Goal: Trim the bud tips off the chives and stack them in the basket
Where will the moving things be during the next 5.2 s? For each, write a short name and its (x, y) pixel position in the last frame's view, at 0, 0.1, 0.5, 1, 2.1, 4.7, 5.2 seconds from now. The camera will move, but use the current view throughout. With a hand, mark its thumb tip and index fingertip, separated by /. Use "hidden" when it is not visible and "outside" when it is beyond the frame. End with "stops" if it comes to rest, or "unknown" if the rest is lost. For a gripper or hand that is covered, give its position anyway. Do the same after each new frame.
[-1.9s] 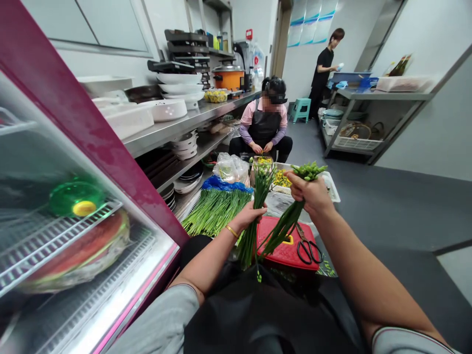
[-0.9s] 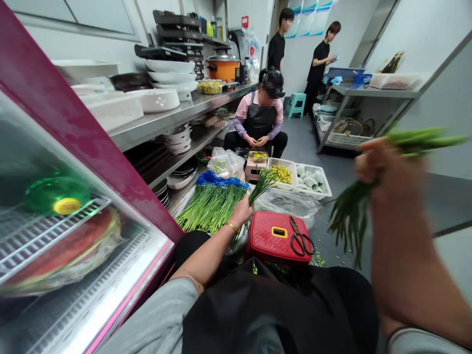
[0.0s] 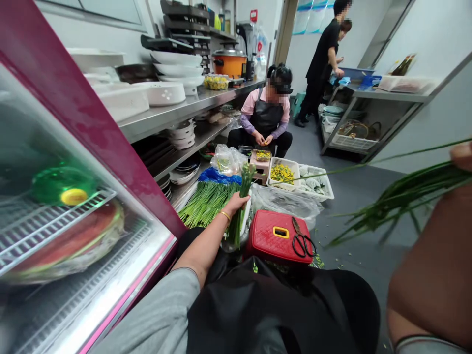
bunch of green chives: (241, 202) (240, 198) (257, 200) (268, 220) (266, 215) (248, 240) (277, 229)
small bunch of budded chives: (396, 183) (397, 182) (273, 204) (284, 205) hidden hidden hidden
black scissors: (301, 239) (301, 239) (301, 239) (301, 239) (301, 239) (315, 239) (312, 268)
left hand: (254, 196)/(250, 197) (255, 190)/(249, 193) (270, 199)/(271, 196) (271, 214)/(279, 224) (281, 223)/(278, 218) (270, 242)/(254, 236) (295, 234)/(279, 231)

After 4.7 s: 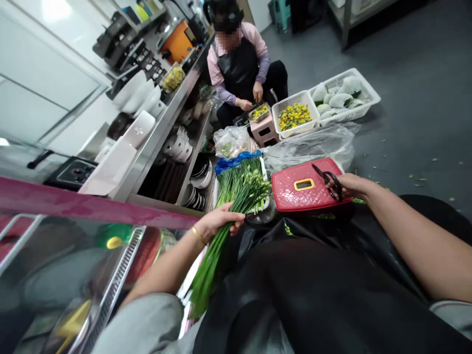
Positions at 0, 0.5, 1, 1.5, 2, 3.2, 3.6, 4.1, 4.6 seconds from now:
bunch of green chives: (227, 224) (253, 202) (265, 204) (266, 204) (271, 210) (268, 216) (272, 221) (271, 220) (271, 226)
black scissors: (329, 181) (322, 217) (324, 209) (332, 212) (335, 215) (341, 218) (340, 219) (371, 207) (334, 217)
left hand: (247, 218)/(238, 216) (270, 199)/(260, 200) (283, 207)/(273, 205) (281, 208)/(273, 205) (292, 217)/(279, 212) (288, 226)/(277, 220) (290, 236)/(282, 227) (288, 235)/(277, 226) (280, 247)/(269, 239)
right hand: (323, 188)/(328, 190) (322, 226)/(327, 227) (312, 205)/(314, 203) (316, 209)/(322, 215) (319, 210)/(328, 210) (331, 222)/(340, 225) (325, 221)/(332, 222) (349, 209)/(356, 221) (317, 221)/(325, 223)

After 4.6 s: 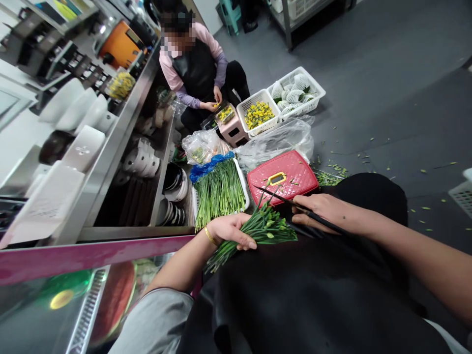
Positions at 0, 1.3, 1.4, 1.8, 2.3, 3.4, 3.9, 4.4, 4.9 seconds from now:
bunch of green chives: (247, 232) (223, 207) (225, 206) (228, 206) (226, 204) (224, 208) (226, 206) stops
black scissors: (302, 209) (253, 197) stops
left hand: (258, 254)/(247, 246) (232, 194)/(234, 194) (235, 194)/(236, 193) (241, 192)/(236, 193) (231, 191)/(238, 190) (240, 193)/(236, 202) (240, 193)/(235, 203) (239, 192)/(235, 200) (244, 199)/(242, 190)
right hand: (288, 217)/(297, 217) (239, 181)/(242, 180) (243, 181)/(247, 182) (235, 177)/(248, 182) (234, 182)/(246, 177) (279, 130)/(279, 141) (264, 176)/(267, 180) (253, 164)/(266, 176) (239, 181)/(242, 180)

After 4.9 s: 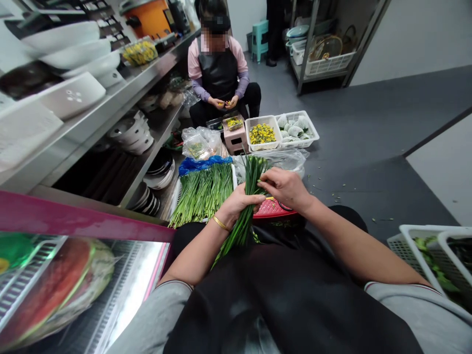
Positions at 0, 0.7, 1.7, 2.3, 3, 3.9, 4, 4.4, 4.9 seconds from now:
left hand: (268, 198)/(259, 191) (265, 191)/(256, 188) (264, 188)/(256, 192) (265, 194)/(261, 192) (266, 193)/(257, 194) (265, 193)/(269, 181) (266, 191)/(270, 182) (265, 194)/(273, 187) (266, 191)/(267, 189)
right hand: (258, 183)/(259, 183) (265, 181)/(263, 176) (275, 170)/(276, 179) (273, 178)/(279, 178) (278, 185)/(282, 190) (274, 179)/(277, 179) (274, 182)/(277, 182) (279, 192)/(280, 194) (283, 169)/(285, 174)

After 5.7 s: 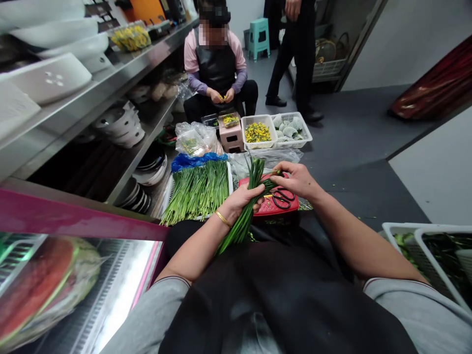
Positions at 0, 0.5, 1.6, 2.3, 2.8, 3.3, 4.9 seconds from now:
bunch of green chives: (248, 205) (250, 204) (252, 203) (252, 205) (252, 203) (258, 203) (231, 195)
left hand: (268, 185)/(269, 186) (271, 186)/(270, 189) (275, 186)/(270, 191) (274, 184)/(272, 189) (275, 183)/(271, 191) (278, 187)/(277, 191) (243, 165)/(242, 176)
right hand: (271, 177)/(273, 177) (282, 172)/(279, 168) (269, 171)/(276, 173) (267, 180)/(273, 176) (269, 180)/(271, 181) (281, 162)/(285, 157) (279, 181)/(268, 176)

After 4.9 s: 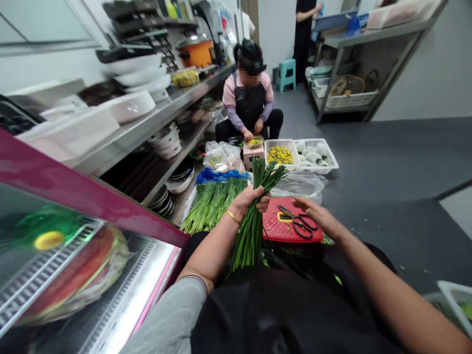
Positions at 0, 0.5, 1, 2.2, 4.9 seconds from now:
bunch of green chives: (254, 211) (257, 179) (250, 169) (195, 179) hidden
left hand: (269, 185)/(266, 195) (265, 138)/(253, 139) unknown
right hand: (301, 204)/(289, 197) (262, 187)/(248, 190) (252, 196)/(250, 191) (249, 253)/(247, 254) (266, 258)/(267, 255)

